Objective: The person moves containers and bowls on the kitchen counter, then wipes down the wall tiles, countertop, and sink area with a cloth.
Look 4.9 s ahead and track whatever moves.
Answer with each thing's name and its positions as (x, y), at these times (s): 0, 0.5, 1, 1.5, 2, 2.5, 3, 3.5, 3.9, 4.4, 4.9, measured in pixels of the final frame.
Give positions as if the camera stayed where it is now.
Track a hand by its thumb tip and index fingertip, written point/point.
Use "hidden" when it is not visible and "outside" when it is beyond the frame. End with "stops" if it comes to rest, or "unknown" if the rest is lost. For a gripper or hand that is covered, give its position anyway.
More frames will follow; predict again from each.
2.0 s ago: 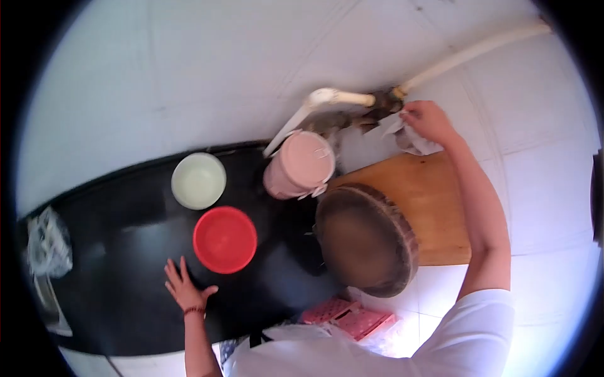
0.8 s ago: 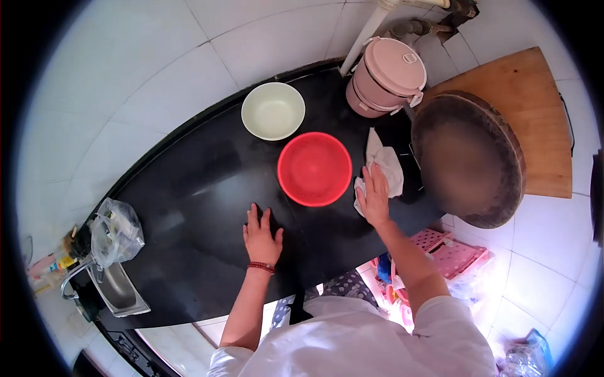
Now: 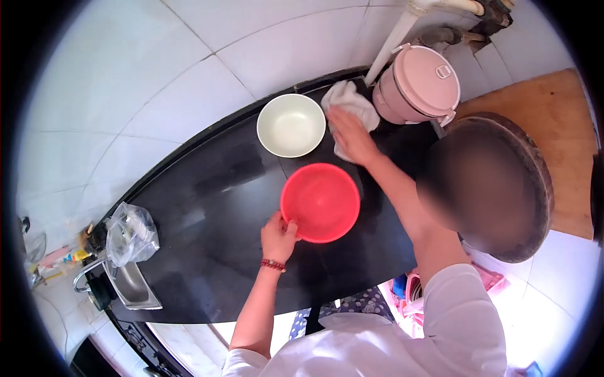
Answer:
white cleaning cloth: (350, 109) (398, 192) (393, 223) (392, 223) (392, 223) (394, 216) (378, 147) (275, 143) (329, 197) (366, 204) (400, 140)
red plastic basin: (320, 203) (335, 193) (351, 179) (351, 179) (351, 179) (351, 179) (323, 193) (243, 244) (257, 179) (346, 125) (345, 115)
stack of white bowls: (291, 125) (291, 125) (291, 125) (279, 142) (338, 173) (346, 176) (311, 200) (233, 253) (241, 191) (332, 123) (346, 110)
left hand: (293, 221)/(291, 216) (310, 213)/(305, 209) (275, 144)/(270, 147) (266, 165)/(268, 161) (314, 193)/(313, 181) (321, 194)/(296, 187) (295, 218)/(292, 208) (233, 271)/(230, 265) (235, 213)/(233, 203) (318, 143)/(316, 140) (329, 135)/(322, 141)
right hand: (336, 135)/(329, 115) (384, 220)/(394, 198) (377, 256)/(382, 235) (375, 256)/(378, 238) (375, 256)/(377, 239) (387, 243)/(392, 221) (364, 156)/(375, 134) (271, 160)/(261, 145) (335, 210)/(325, 201) (370, 211)/(362, 198) (390, 154)/(392, 138)

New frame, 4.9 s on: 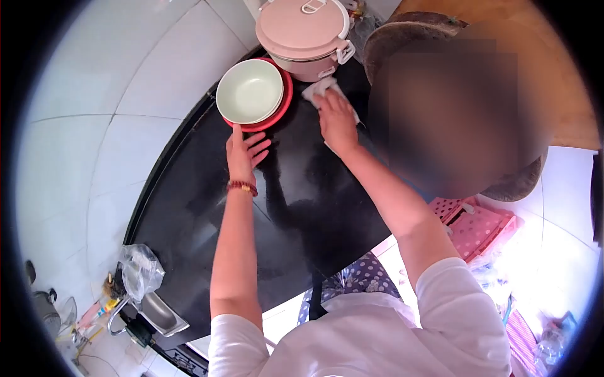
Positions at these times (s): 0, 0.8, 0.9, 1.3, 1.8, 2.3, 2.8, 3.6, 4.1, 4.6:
white cleaning cloth: (327, 96) (315, 141) (312, 157) (189, 259) (327, 227) (217, 285) (194, 285) (157, 216) (193, 310) (208, 236)
left hand: (238, 125)/(245, 131) (248, 276)/(251, 270) (244, 285)/(247, 278) (223, 322)/(226, 319) (230, 319)/(233, 316) (223, 336)/(226, 333) (224, 332)/(226, 329) (236, 328)/(237, 325) (226, 332)/(227, 330) (220, 301)/(195, 292)
right hand: (321, 114)/(315, 98) (326, 157)/(308, 141) (318, 176)/(304, 159) (200, 272)/(188, 269) (334, 242)/(324, 227) (220, 300)/(214, 292) (213, 297)/(202, 291) (159, 218)/(154, 213) (212, 314)/(194, 308) (204, 233)/(206, 216)

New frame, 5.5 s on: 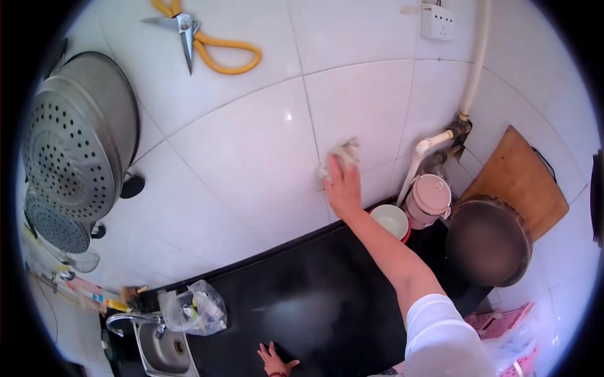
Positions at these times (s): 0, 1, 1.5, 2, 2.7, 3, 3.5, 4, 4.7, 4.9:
white cleaning cloth: (342, 157) (376, 155) (387, 159) (388, 141) (329, 120) (293, 111) (188, 98) (167, 85) (160, 165) (169, 174)
right hand: (324, 170)/(330, 146) (389, 136)/(400, 138) (393, 147)/(405, 141) (389, 135)/(404, 125) outside (331, 136)/(303, 125) (220, 135)/(190, 120) (194, 130)/(165, 109) (189, 186)/(167, 180) (201, 180)/(178, 176)

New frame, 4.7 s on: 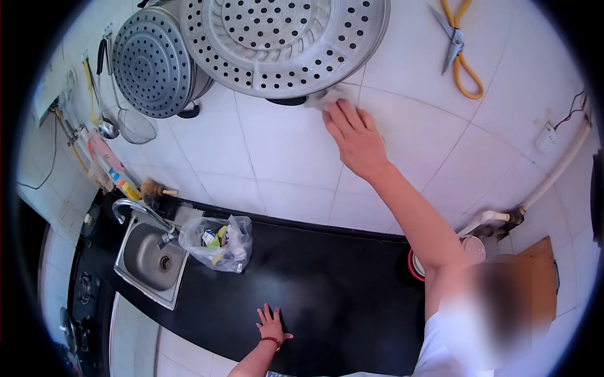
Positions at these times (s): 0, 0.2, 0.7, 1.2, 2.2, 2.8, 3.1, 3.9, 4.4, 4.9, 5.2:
white cleaning cloth: (331, 100) (334, 113) (378, 105) (386, 93) (402, 116) (378, 220) (441, 119) (384, 168) (352, 225) (325, 126) (323, 221)
right hand: (345, 135)/(331, 117) (360, 138)/(344, 120) (395, 143)/(380, 118) (399, 134)/(385, 109) (416, 145)/(404, 123) (385, 227)/(373, 220) (436, 146)/(428, 131) (405, 188)/(387, 179) (360, 233)/(346, 226) (331, 158)/(314, 146) (335, 231)/(320, 225)

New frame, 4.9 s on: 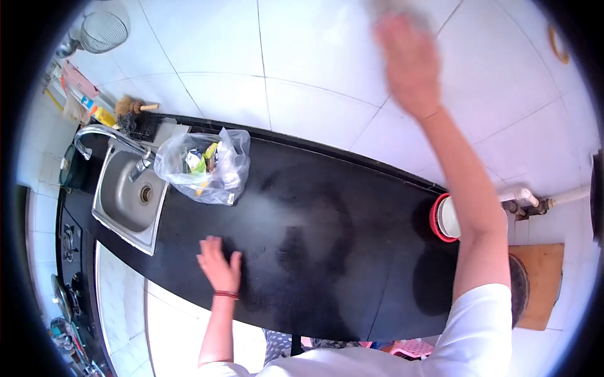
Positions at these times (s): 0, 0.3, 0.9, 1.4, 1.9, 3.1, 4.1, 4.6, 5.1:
white cleaning cloth: (396, 13) (346, 146) (274, 102) outside (311, 118) (316, 18) outside (175, 65) (215, 18)
left hand: (235, 256)/(216, 241) (171, 247)/(156, 247) (173, 249)/(159, 251) unknown
right hand: (394, 61)/(375, 35) (359, 161)/(341, 151) (304, 124)/(283, 110) (351, 45)/(324, 11) (332, 135)/(312, 120) (330, 60)/(304, 36) (228, 30)/(200, 14) (203, 80)/(180, 74) (240, 46)/(213, 35)

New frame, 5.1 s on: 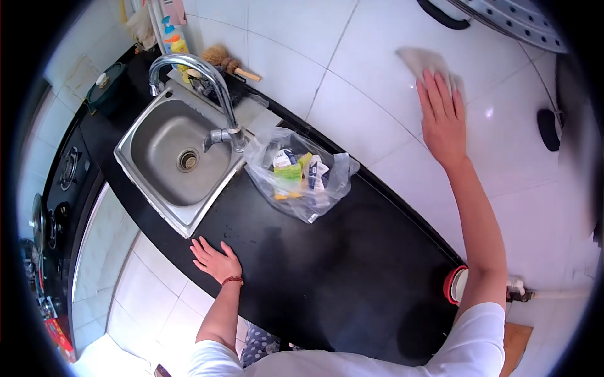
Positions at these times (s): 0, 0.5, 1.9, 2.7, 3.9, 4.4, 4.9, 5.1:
white cleaning cloth: (428, 69) (284, 60) (416, 199) (394, 97) (368, 153) (527, 183) (442, 230) (458, 252)
right hand: (432, 113)/(420, 85) (294, 87)/(282, 71) (426, 218)/(415, 204) (404, 135)/(394, 115) (376, 176)/(367, 159) (510, 207)/(513, 191) (439, 247)/(438, 232) (454, 260)/(462, 250)

